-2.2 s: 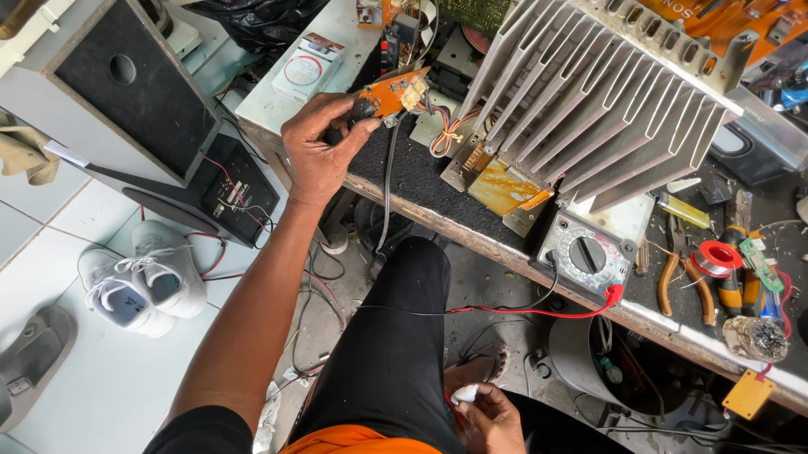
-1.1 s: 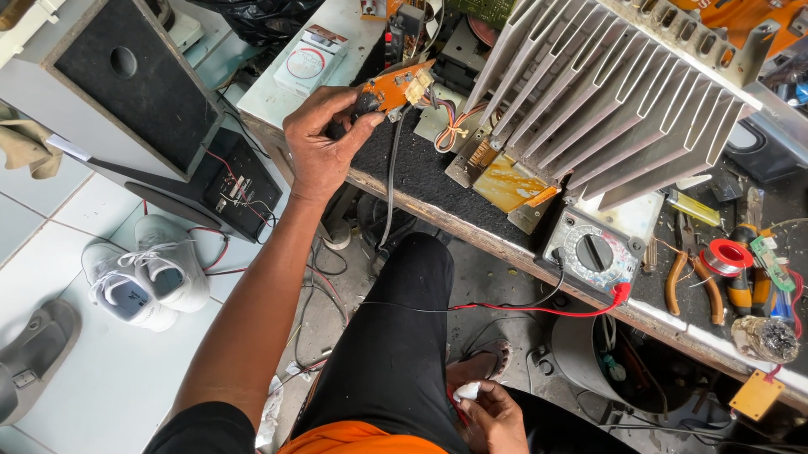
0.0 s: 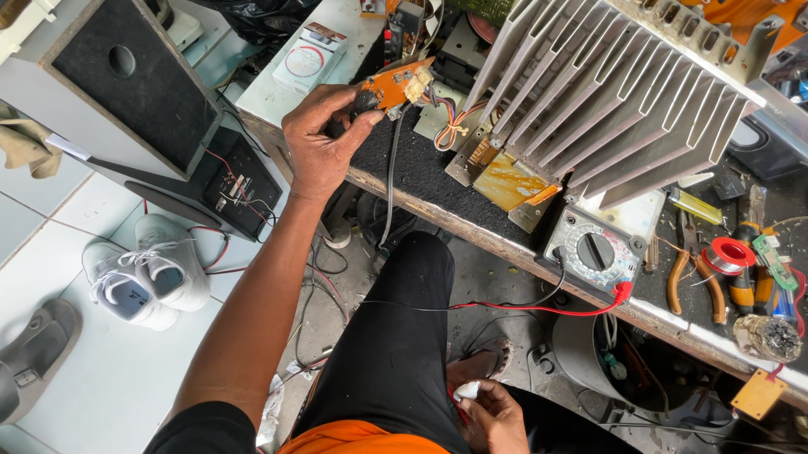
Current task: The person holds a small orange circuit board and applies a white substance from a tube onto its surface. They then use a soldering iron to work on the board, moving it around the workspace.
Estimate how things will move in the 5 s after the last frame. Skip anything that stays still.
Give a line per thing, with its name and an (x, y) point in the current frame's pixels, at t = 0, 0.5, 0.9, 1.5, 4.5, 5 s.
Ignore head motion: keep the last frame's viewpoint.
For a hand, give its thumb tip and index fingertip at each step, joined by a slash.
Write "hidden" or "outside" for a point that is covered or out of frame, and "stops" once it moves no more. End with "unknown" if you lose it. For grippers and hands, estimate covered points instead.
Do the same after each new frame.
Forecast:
small orange circuit board: (391, 87) (391, 86) (394, 84) (394, 84) (401, 121) (414, 115)
left hand: (378, 115)/(365, 89) (378, 113)/(362, 90) (373, 114)/(359, 92) (372, 113)/(358, 91) (409, 176)/(387, 108) (373, 110)/(379, 82)

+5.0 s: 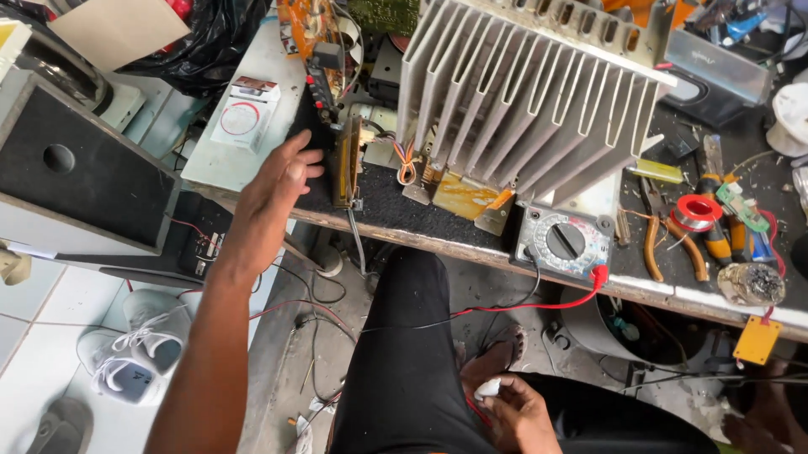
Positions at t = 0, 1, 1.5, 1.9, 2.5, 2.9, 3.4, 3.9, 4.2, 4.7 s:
small orange circuit board: (347, 160) (352, 175) (341, 160) (342, 166) (348, 162) (362, 151) (337, 148) stops
small white glue tube: (487, 388) (488, 402) (490, 402) (490, 403) (487, 404) (487, 403) (489, 404) (487, 403) (498, 400) (587, 415)
left hand: (300, 171)/(308, 132) (365, 134)/(346, 140) (357, 122)/(339, 118) (360, 135)/(325, 114) (370, 159)/(330, 120) (382, 179)/(364, 112) (344, 189)/(350, 151) (350, 188)/(347, 152) (356, 189)/(339, 142) (369, 185)/(328, 118)
right hand: (484, 399)/(489, 386) (485, 412)/(486, 397) (487, 413)/(487, 400) (487, 414)/(487, 401) (486, 414)/(484, 402) (484, 415)/(485, 402) (484, 414)/(486, 402) (487, 414)/(484, 401) (494, 409)/(498, 395) (575, 423)/(587, 392)

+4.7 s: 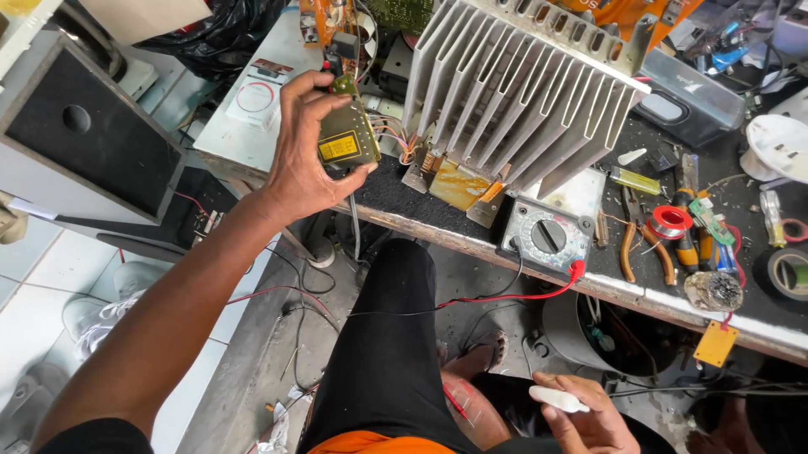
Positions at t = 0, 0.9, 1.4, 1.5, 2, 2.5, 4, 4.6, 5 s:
small orange circuit board: (346, 131) (345, 130) (351, 124) (349, 128) (347, 143) (342, 146) (351, 162) (346, 156) (347, 155)
small white glue tube: (557, 399) (760, 181) (686, 125) (673, 126) (669, 133) (672, 133) (670, 106) stops
left hand: (373, 166)/(341, 97) (366, 157)/(329, 88) (371, 153)/(337, 85) (372, 151)/(341, 87) (362, 129)/(331, 104) (350, 115)/(336, 115) (356, 171)/(375, 190) (366, 197)/(371, 184) (369, 197)/(373, 185)
right hand: (545, 405)/(559, 377) (747, 184)/(788, 175) (672, 133)/(702, 117) (660, 135)/(687, 121) (652, 136)/(668, 117) (663, 134)/(697, 124) (396, 187)/(406, 160) (392, 274)/(368, 235) (384, 343)/(373, 342)

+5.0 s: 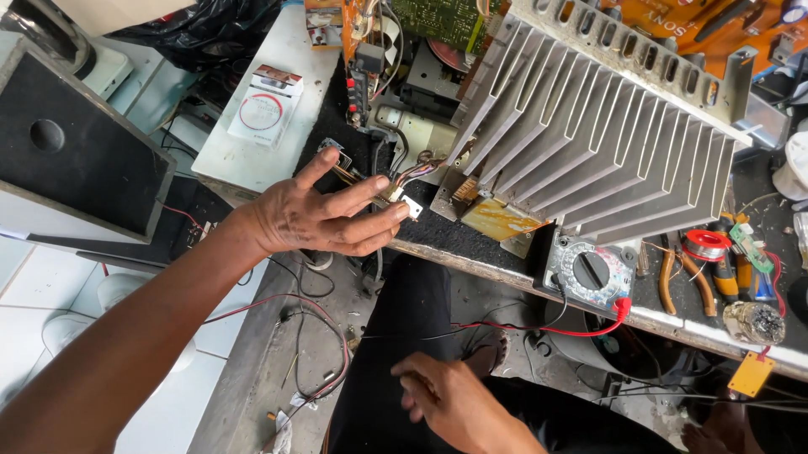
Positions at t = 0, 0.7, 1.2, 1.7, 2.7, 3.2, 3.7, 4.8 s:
small orange circuit board: (367, 184) (371, 188) (371, 183) (350, 168) (345, 176) (356, 188) (352, 204) (350, 207)
left hand: (391, 228)/(400, 219) (389, 241)/(406, 222) (344, 203)/(333, 206) (340, 186)/(309, 107) (337, 194)/(316, 117) (344, 207)/(345, 146) (341, 222)/(342, 177) (349, 223)/(339, 193)
right hand: (406, 380)/(393, 377) (407, 239)/(421, 200) (400, 227)/(413, 207) (370, 234)/(379, 212) (417, 244)/(407, 235) (418, 235)/(406, 216) (392, 162)/(392, 166) (411, 166)/(417, 154)

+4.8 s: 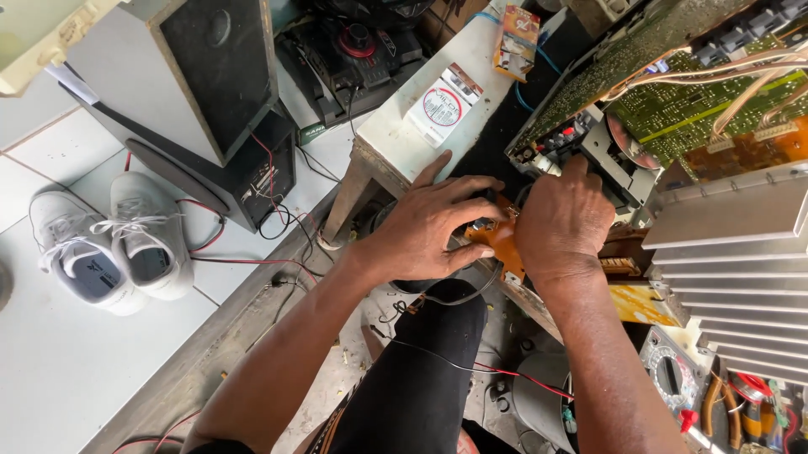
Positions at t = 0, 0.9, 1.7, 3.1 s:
small orange circuit board: (500, 236) (512, 239) stops
right hand: (538, 214)/(548, 206) (657, 451)/(653, 436) (694, 412)/(696, 410) (698, 417)/(707, 422)

